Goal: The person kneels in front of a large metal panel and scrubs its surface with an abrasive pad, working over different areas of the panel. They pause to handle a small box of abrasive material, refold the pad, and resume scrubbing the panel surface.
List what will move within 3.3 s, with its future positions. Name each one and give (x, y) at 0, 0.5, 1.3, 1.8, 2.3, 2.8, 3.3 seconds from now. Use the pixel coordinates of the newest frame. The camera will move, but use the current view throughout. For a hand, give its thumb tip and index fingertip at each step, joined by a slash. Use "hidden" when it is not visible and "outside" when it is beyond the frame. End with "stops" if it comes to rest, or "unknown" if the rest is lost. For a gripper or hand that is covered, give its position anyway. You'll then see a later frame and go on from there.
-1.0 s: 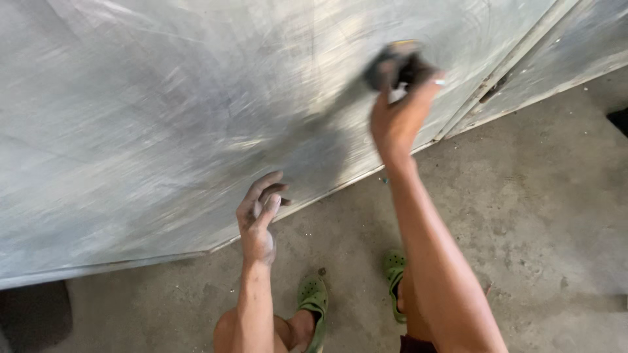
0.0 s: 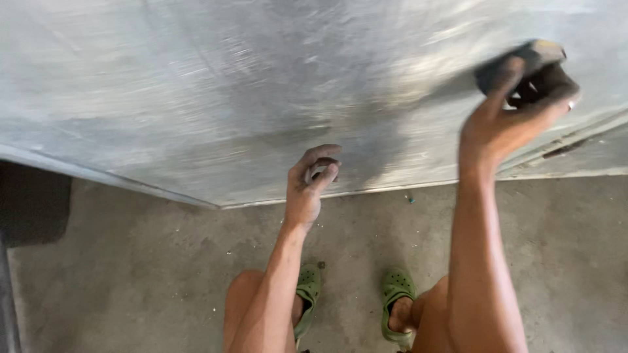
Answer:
sandpaper piece with tan backing: (515, 67) (487, 61) (360, 163) (351, 179) (337, 185) (317, 172) (319, 175)
small tan sanding block: (538, 59) (493, 54) hidden hidden (352, 180) (361, 184) (347, 187)
left hand: (336, 166)/(337, 151) (307, 155)/(305, 141) (318, 162)/(324, 148) (341, 178)/(338, 148) (353, 200)/(349, 159) (289, 188)/(315, 133) (297, 197)/(328, 140)
right hand: (505, 67)/(533, 72) (453, 73)/(497, 54) (387, 155)/(366, 139) (380, 169)/(366, 167) (355, 183)/(351, 175) (361, 187)/(356, 175) (354, 194)/(358, 175)

